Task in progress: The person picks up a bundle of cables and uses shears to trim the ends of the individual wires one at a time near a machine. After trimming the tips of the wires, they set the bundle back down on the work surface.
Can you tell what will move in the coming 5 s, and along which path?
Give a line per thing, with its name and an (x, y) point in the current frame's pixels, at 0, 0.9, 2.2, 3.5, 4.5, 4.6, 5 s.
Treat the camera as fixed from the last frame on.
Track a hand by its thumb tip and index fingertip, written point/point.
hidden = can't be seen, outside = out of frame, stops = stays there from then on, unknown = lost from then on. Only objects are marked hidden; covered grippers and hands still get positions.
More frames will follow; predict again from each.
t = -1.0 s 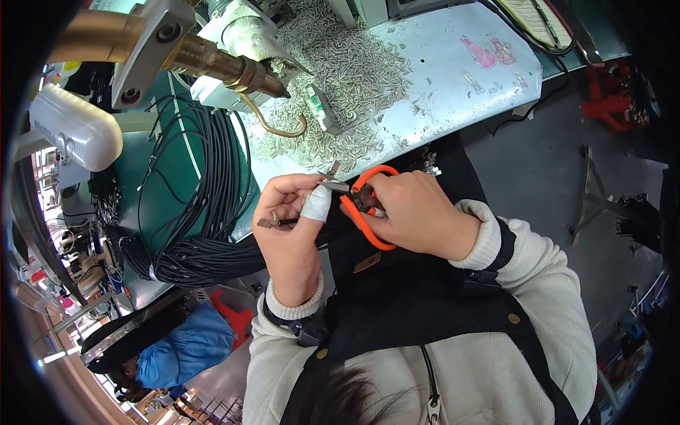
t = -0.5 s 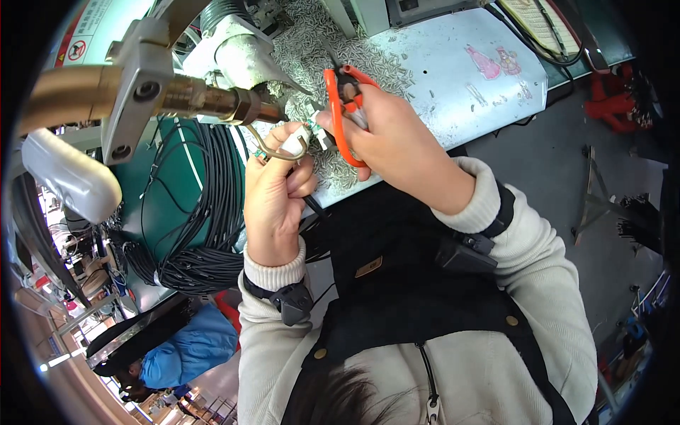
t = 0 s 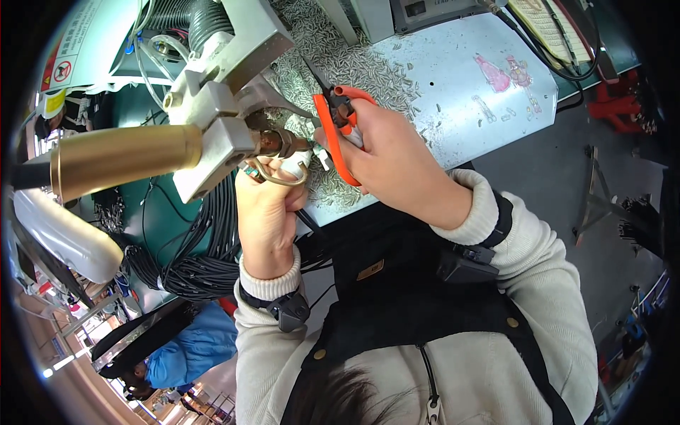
orange-handled shears: (336, 112) (333, 249) (379, 218) (368, 223) (338, 114) (339, 112) (371, 136)
single black cable with metal connectors: (305, 219) (320, 226) (314, 247) (329, 210) (306, 222) (306, 223) (314, 229)
left hand: (297, 163)/(287, 163) (349, 216)/(333, 189) (330, 235)/(303, 213) (321, 210)/(317, 196) (295, 159)/(283, 160) (295, 160)/(283, 161) (304, 184)/(304, 166)
right hand: (325, 136)/(329, 129) (333, 234)/(339, 214) (350, 227)/(346, 211) (354, 234)/(368, 220) (317, 139)/(338, 134) (317, 140)/(338, 134) (328, 154)/(339, 152)

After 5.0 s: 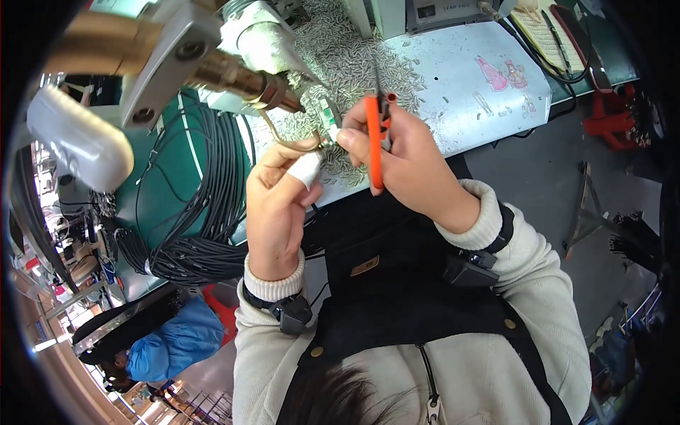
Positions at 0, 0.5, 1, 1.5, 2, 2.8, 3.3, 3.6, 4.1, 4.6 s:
orange-handled shears: (379, 119) (495, 131) (478, 152) (363, 223) (220, 222) (222, 198) (201, 305) (243, 298) (275, 292) (322, 283)
bundle of black cables: (218, 175) (218, 175) (224, 155) (157, 185) (121, 232) (155, 270) (182, 333) (179, 349) (254, 261) (224, 303)
left hand: (310, 162)/(312, 145) (186, 203)/(187, 179) (233, 118)/(232, 129) (161, 146)/(163, 140) (126, 197)/(128, 180) (96, 327)/(94, 322) (161, 318)/(151, 301) (152, 334)/(147, 310) (409, 352)/(402, 357) (244, 314)/(254, 297)
right hand: (338, 131)/(347, 133) (449, 115)/(440, 119) (431, 138)/(425, 132) (324, 221)/(313, 217) (227, 223)/(207, 217) (232, 198)/(228, 199) (202, 309)/(188, 295) (238, 320)/(226, 304) (321, 230)/(292, 218) (288, 283)/(271, 271)

